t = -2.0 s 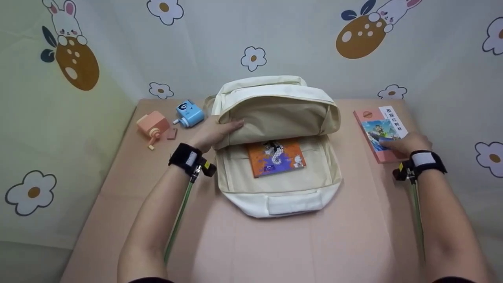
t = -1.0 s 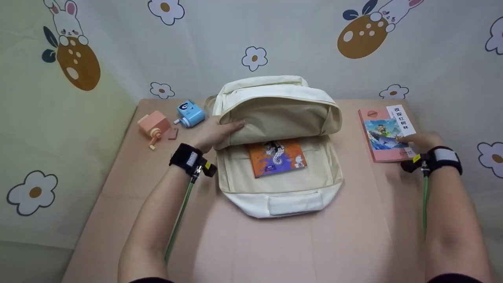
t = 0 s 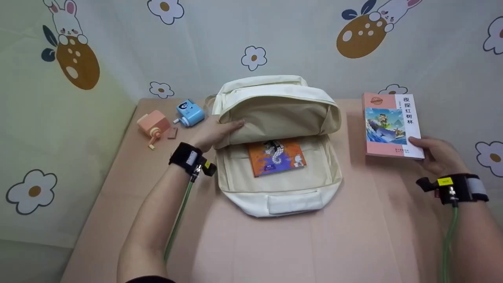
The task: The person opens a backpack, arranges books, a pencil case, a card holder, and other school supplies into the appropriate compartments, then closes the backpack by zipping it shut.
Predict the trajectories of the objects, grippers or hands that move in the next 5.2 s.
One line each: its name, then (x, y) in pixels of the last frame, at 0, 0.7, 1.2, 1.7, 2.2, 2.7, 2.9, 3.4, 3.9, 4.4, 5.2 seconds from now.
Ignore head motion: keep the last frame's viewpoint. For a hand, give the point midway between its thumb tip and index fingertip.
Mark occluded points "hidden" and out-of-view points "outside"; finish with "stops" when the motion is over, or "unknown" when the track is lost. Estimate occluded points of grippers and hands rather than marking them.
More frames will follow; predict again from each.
pink and white illustrated book: (392, 126) (349, 138) (299, 176) (288, 168) (280, 157) (275, 155) (275, 155) (278, 159) (278, 159) (278, 159) hidden
left hand: (239, 120) (240, 119) (240, 118) (240, 118) (240, 117) (240, 118) (239, 119) (239, 120) (239, 121) (244, 132) (245, 181)
right hand: (406, 138) (369, 144) (320, 174) (303, 168) (291, 155) (284, 150) (285, 147) (294, 143) (335, 121) (330, 129) (334, 159)

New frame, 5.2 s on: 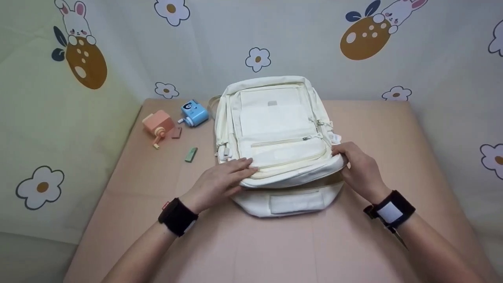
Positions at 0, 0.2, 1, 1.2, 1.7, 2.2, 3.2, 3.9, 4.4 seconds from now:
left hand: (248, 181) (248, 183) (249, 192) (248, 195) (245, 183) (214, 150) (213, 157) (211, 161) (212, 170)
right hand: (337, 160) (336, 167) (329, 186) (328, 189) (318, 186) (257, 189) (239, 196) stops

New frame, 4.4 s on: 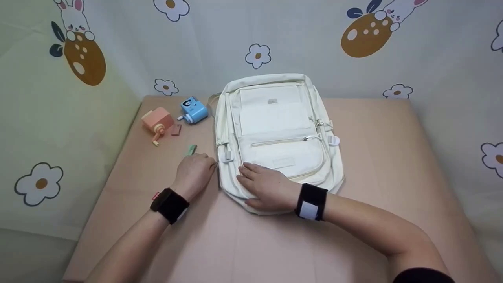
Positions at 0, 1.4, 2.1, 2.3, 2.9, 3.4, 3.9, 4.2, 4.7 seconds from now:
left hand: (211, 167) (212, 175) (218, 180) (216, 175) (209, 177) (215, 191) (222, 192) stops

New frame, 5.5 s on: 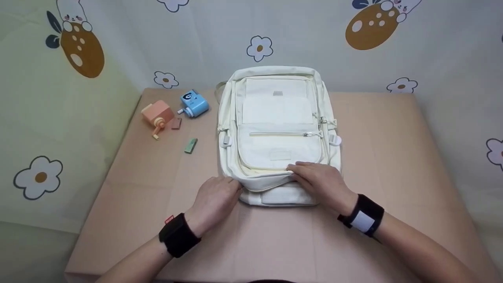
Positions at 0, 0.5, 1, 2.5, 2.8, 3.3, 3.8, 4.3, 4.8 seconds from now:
left hand: (237, 192) (238, 193) (239, 193) (275, 199) (277, 200) (244, 181) (243, 175) stops
right hand: (286, 175) (292, 180) (315, 182) (313, 179) (314, 179) (314, 179) (305, 187) (285, 193) (300, 192)

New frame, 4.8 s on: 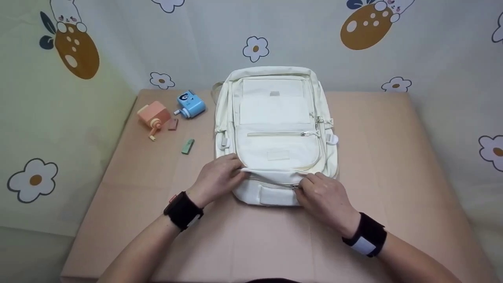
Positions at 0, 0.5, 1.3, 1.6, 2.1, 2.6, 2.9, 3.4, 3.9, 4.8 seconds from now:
left hand: (242, 175) (242, 177) (290, 184) (287, 180) (287, 181) (295, 183) (315, 183) stops
right hand: (299, 191) (321, 191) (316, 191) (318, 190) (341, 177) (344, 172) (343, 171) (343, 166) (338, 146) (332, 132)

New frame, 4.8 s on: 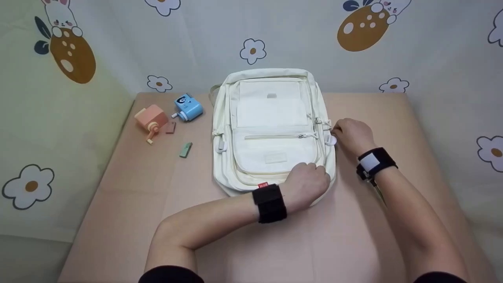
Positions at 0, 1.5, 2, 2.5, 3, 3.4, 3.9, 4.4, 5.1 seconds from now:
left hand: (314, 184) (307, 141) (305, 142) (310, 148) (279, 185) (279, 181) (279, 181) (269, 185) (256, 179)
right hand: (330, 133) (319, 126) (325, 144) (325, 151) (325, 151) (328, 156) (330, 176) stops

